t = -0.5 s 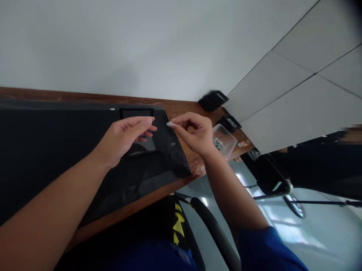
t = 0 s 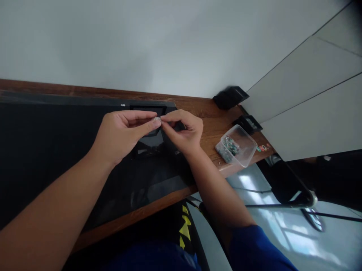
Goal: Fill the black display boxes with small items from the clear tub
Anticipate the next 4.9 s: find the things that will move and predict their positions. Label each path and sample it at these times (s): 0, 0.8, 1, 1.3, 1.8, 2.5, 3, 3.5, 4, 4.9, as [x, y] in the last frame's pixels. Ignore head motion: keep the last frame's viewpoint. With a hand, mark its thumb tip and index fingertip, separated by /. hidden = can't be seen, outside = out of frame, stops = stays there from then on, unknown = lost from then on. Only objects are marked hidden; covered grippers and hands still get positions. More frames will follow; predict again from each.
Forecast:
small silvery-grey piece: [159, 119] [143, 136] [142, 135] [142, 136] [143, 138] [149, 135] stops
small grey-green piece: hidden hidden hidden hidden hidden hidden hidden [168, 135] [158, 132] [156, 134]
left hand: [165, 123]/[156, 116] [146, 139]/[142, 136] [143, 138]/[143, 136] [143, 139]/[140, 134] [142, 138]/[137, 136] [143, 138]/[142, 136] [142, 135]/[142, 133] [147, 137]/[145, 133] [149, 138]/[148, 132] [145, 137]/[143, 135]
right hand: [159, 120]/[158, 123] [156, 128]/[157, 129] [155, 135]/[155, 134] [156, 135]/[154, 135] [155, 140]/[152, 139] [152, 136]/[152, 134] [177, 158]/[177, 150] [170, 136]/[170, 136] [163, 131]/[157, 132] [161, 136]/[154, 134]

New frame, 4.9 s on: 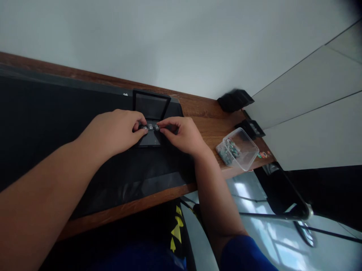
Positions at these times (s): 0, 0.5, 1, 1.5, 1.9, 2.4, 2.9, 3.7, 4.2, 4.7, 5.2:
small silvery-grey piece: [150, 126] [149, 128] [148, 127] [149, 127] [145, 128] [142, 127] [143, 128] [141, 125] [141, 125] [143, 126] [144, 127]
small grey-green piece: [157, 127] [154, 127] [154, 126] [154, 125] [151, 129] [148, 130] [153, 131] [149, 131] [155, 129] [152, 130] [148, 127]
left hand: [145, 129]/[144, 127] [147, 130]/[144, 127] [145, 129]/[144, 128] [144, 131]/[145, 127] [144, 132]/[145, 129] [143, 131]/[148, 127] [151, 131]/[147, 130] [142, 127]/[141, 120] [138, 125]/[135, 121] [140, 125]/[137, 121] [143, 129]/[138, 125]
right hand: [162, 130]/[154, 127] [157, 131]/[150, 117] [152, 130]/[148, 121] [156, 124]/[153, 121] [154, 125]/[154, 117] [150, 133]/[149, 127] [153, 131]/[154, 130] [156, 131]/[148, 133] [162, 129]/[157, 131] [151, 133]/[149, 128] [143, 130]/[148, 127]

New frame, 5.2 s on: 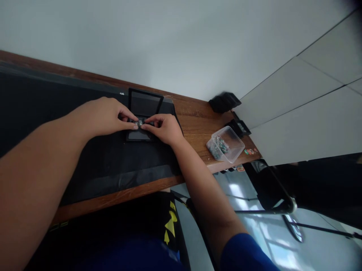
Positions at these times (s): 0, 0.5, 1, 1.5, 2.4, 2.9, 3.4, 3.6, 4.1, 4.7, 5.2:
small shiny pale piece: hidden hidden hidden hidden hidden [223, 142] [227, 143] [231, 137] [157, 114] [160, 117] [153, 122]
left hand: [139, 125]/[134, 122] [134, 121]/[133, 120] [133, 123]/[135, 121] [144, 127]/[144, 123] [149, 116]/[148, 113] [144, 111]/[141, 111] [142, 101]/[136, 111] [140, 94]/[134, 108] [143, 107]/[138, 110] [153, 127]/[153, 126] [146, 125]/[148, 124]
right hand: [139, 127]/[144, 125] [141, 128]/[143, 124] [148, 128]/[146, 129] [149, 123]/[149, 124] [219, 149]/[219, 149] [224, 144]/[228, 144] [228, 142]/[234, 142] [230, 134]/[237, 135] [153, 112]/[166, 114] [155, 111]/[162, 112] [148, 121]/[156, 112]

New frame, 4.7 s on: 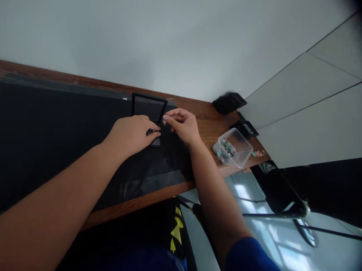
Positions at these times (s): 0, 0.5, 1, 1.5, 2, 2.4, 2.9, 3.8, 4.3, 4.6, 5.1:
small shiny pale piece: [164, 122] [157, 127] [155, 129] [150, 129] stops
small teal-green piece: hidden hidden hidden hidden hidden hidden hidden [230, 141] [238, 131] [193, 119] [155, 128]
left hand: [157, 132]/[157, 131] [150, 130]/[151, 129] [143, 122]/[144, 120] [134, 116]/[134, 120] [144, 126]/[139, 120] [145, 128]/[147, 124] [145, 129]/[146, 127] [145, 128]/[144, 123] [143, 128]/[143, 121] [143, 127]/[142, 123] [142, 127]/[140, 123]
right hand: [159, 116]/[166, 116] [152, 126]/[159, 116] [156, 127]/[156, 119] [152, 132]/[152, 124] [187, 121]/[188, 115] [229, 147]/[231, 149] [227, 149]/[229, 150] [229, 143]/[230, 142] [237, 132]/[237, 132] [193, 121]/[191, 121] [157, 128]/[154, 130]

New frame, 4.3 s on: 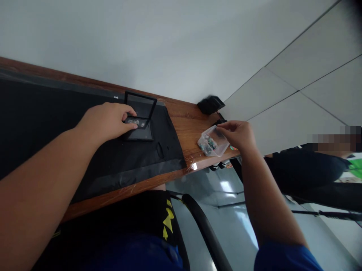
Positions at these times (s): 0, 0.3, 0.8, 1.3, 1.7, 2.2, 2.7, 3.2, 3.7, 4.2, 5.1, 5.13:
small teal-green piece: [217, 126] [180, 115] [147, 124] stops
small translucent pinkish piece: hidden hidden hidden hidden hidden hidden [162, 128] [150, 128] [143, 133] [155, 127] [157, 122] [153, 121]
left hand: [136, 125]/[134, 119] [135, 124]/[133, 121] [135, 123]/[132, 121] [135, 124]/[133, 124] [135, 125]/[133, 123] [137, 124]/[131, 122] [136, 124]/[130, 123] [136, 115]/[132, 115] [133, 111]/[130, 115] [153, 129]/[153, 125] [153, 123]/[154, 122] [150, 122]/[150, 120]
right hand: [217, 128]/[217, 128] [181, 117]/[178, 118] [149, 125]/[145, 126] [145, 130]/[143, 127] [144, 129]/[143, 122] [155, 137]/[158, 132] [160, 129]/[159, 130] [150, 128]/[147, 129] [142, 134]/[140, 135] [156, 125]/[160, 118] [162, 121]/[166, 120] [162, 121]/[167, 120]

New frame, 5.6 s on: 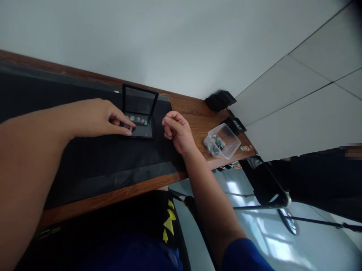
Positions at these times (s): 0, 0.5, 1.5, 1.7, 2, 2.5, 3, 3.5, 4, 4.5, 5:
small translucent pinkish piece: [132, 129] [154, 129] [153, 126] [155, 126] [153, 128] [151, 132] [154, 127] hidden hidden hidden hidden
left hand: [129, 129]/[132, 128] [136, 119]/[131, 119] [149, 125]/[145, 124] unknown
right hand: [163, 117]/[168, 118] [157, 120]/[159, 121] [149, 129]/[154, 127] [151, 131]/[156, 128] [149, 131]/[155, 131] [150, 133]/[151, 135] [149, 128]/[152, 130] [156, 126]/[153, 121] [161, 129]/[158, 123] [163, 126]/[156, 119] [165, 127]/[156, 122]

